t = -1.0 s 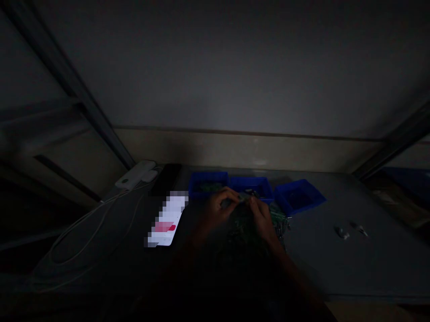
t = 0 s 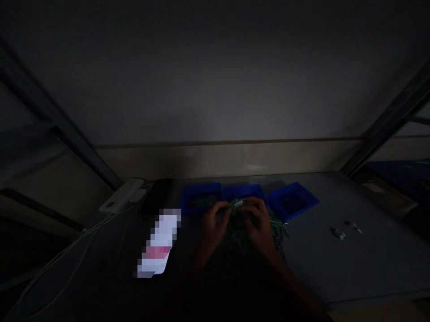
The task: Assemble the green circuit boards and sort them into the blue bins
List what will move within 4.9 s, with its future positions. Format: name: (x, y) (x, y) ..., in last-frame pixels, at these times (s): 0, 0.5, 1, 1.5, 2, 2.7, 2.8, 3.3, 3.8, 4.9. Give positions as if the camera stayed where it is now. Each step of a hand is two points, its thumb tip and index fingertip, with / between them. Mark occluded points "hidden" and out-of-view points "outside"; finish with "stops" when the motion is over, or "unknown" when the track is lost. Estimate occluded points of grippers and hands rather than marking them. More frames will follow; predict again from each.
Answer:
small green circuit board: (237, 205) (239, 203) (233, 209) (234, 209) (237, 207) (237, 214) (239, 214) (243, 213) (237, 210) (238, 217)
left hand: (230, 210)/(231, 208) (234, 216)/(237, 211) (223, 202)/(229, 214) (229, 213)/(231, 209) (226, 210)/(232, 211) (236, 210)/(236, 207) (236, 211)/(236, 208) (237, 217)/(239, 219) (233, 211)/(227, 200) (233, 214)/(236, 213)
right hand: (245, 214)/(239, 212) (245, 208)/(242, 214) (241, 214)/(235, 214) (244, 216)/(238, 219) (242, 210)/(247, 219) (242, 214)/(240, 217) (243, 212)/(241, 211) (250, 206)/(245, 213) (243, 213)/(242, 201) (242, 215)/(244, 214)

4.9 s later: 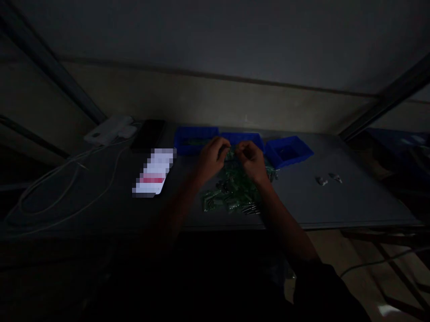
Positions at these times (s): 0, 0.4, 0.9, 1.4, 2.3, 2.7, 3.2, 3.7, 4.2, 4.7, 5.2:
small green circuit board: (232, 152) (228, 152) (225, 154) (222, 153) (222, 158) (223, 158) (225, 156) (225, 157) (223, 157) (223, 158) (219, 156)
left hand: (227, 149)/(230, 148) (226, 152)/(229, 152) (220, 147)/(223, 146) (218, 152)/(227, 154) (215, 155)/(221, 160) (212, 160)/(217, 163) (218, 158)/(221, 160) (229, 166)/(232, 162) (226, 168)/(229, 166) (226, 169)/(229, 167) (220, 160)/(223, 156)
right hand: (236, 150)/(238, 150) (230, 154)/(229, 151) (230, 153)/(225, 152) (228, 156)/(221, 156) (231, 153)/(225, 153) (233, 152)/(228, 151) (235, 150)/(229, 151) (234, 153)/(229, 153) (232, 152)/(227, 153) (232, 153)/(226, 154) (228, 155)/(223, 155)

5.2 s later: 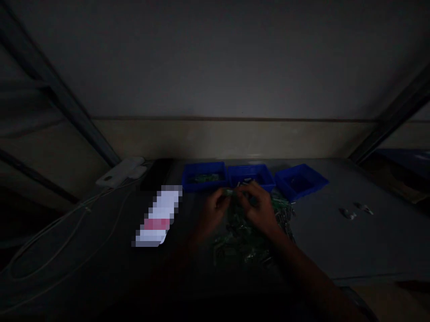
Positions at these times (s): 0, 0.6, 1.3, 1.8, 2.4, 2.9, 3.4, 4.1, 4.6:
small green circuit board: (230, 193) (222, 168) (230, 175) (229, 180) (230, 177) (231, 174) (224, 176) hidden hidden
left hand: (231, 197)/(234, 193) (220, 174)/(217, 157) (222, 182)/(227, 183) (225, 183)/(228, 177) (221, 175)/(224, 176) (224, 184)/(229, 181) (221, 177)/(220, 174) (225, 186)/(228, 178) (245, 206)/(244, 201)
right hand: (240, 193)/(234, 193) (232, 166)/(229, 177) (238, 180)/(233, 176) (237, 180)/(235, 182) (240, 189)/(229, 180) (238, 178)/(236, 186) (242, 189)/(229, 177) (246, 182)/(235, 177) (250, 181)/(239, 174)

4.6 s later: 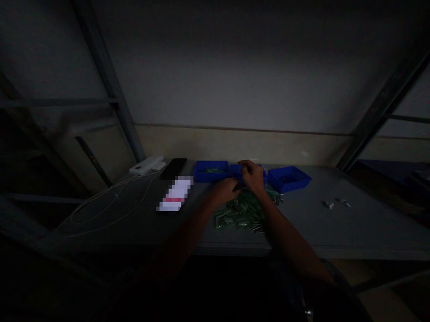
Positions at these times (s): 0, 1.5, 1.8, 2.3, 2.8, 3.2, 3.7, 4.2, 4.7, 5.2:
small green circuit board: hidden (228, 168) (239, 168) (231, 165) (230, 171) (245, 163) (227, 172) (237, 168) (228, 175) (231, 169)
left hand: (241, 191)/(241, 189) (224, 164)/(228, 169) (230, 169)/(234, 165) (222, 162)/(230, 169) (227, 174)/(234, 167) (227, 174)/(232, 165) (225, 166)/(229, 170) (231, 178)/(237, 165) (226, 165)/(229, 169) (228, 165)/(228, 165)
right hand: (245, 167)/(238, 164) (236, 174)/(229, 174) (244, 158)/(235, 170) (237, 168)/(233, 167) (235, 166)/(227, 172) (245, 163)/(240, 169) (230, 178)/(225, 169) (236, 165)/(238, 176) (237, 177)/(228, 172) (237, 168)/(235, 170)

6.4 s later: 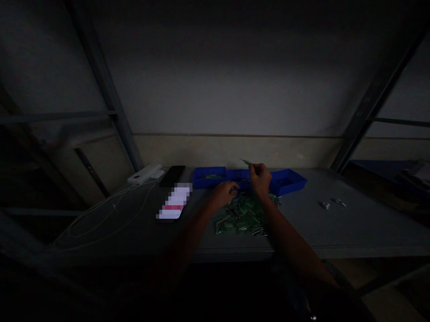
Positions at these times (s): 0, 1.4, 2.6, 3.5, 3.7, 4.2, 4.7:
small green circuit board: (246, 163) (228, 174) (237, 163) (233, 171) (239, 172) (232, 173) (236, 169)
left hand: (235, 192)/(240, 188) (225, 168)/(227, 174) (229, 172)/(231, 172) (228, 183)/(235, 172) (228, 180)/(233, 172) (225, 170)/(229, 174) (228, 180)/(235, 172)
right hand: (251, 164)/(250, 166) (230, 176)/(228, 171) (239, 169)/(235, 173) (234, 170)/(232, 175) (240, 170)/(238, 170) (235, 178)/(227, 173) (238, 165)/(236, 179)

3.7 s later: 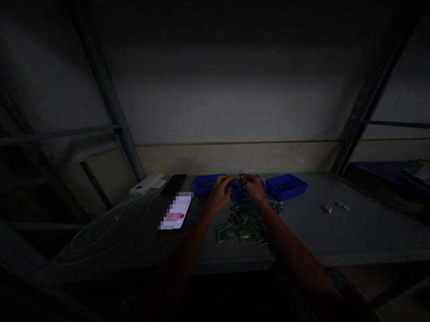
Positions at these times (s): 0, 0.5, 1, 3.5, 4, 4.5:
small green circuit board: (241, 179) (233, 180) (237, 177) (207, 191) (210, 169) hidden
left hand: (230, 187)/(234, 179) (226, 178)/(230, 182) (230, 188)/(236, 179) unknown
right hand: (241, 178)/(239, 177) (236, 186)/(228, 181) (239, 173)/(238, 186) (207, 207)/(209, 202) (211, 173)/(210, 171) (240, 184)/(239, 183)

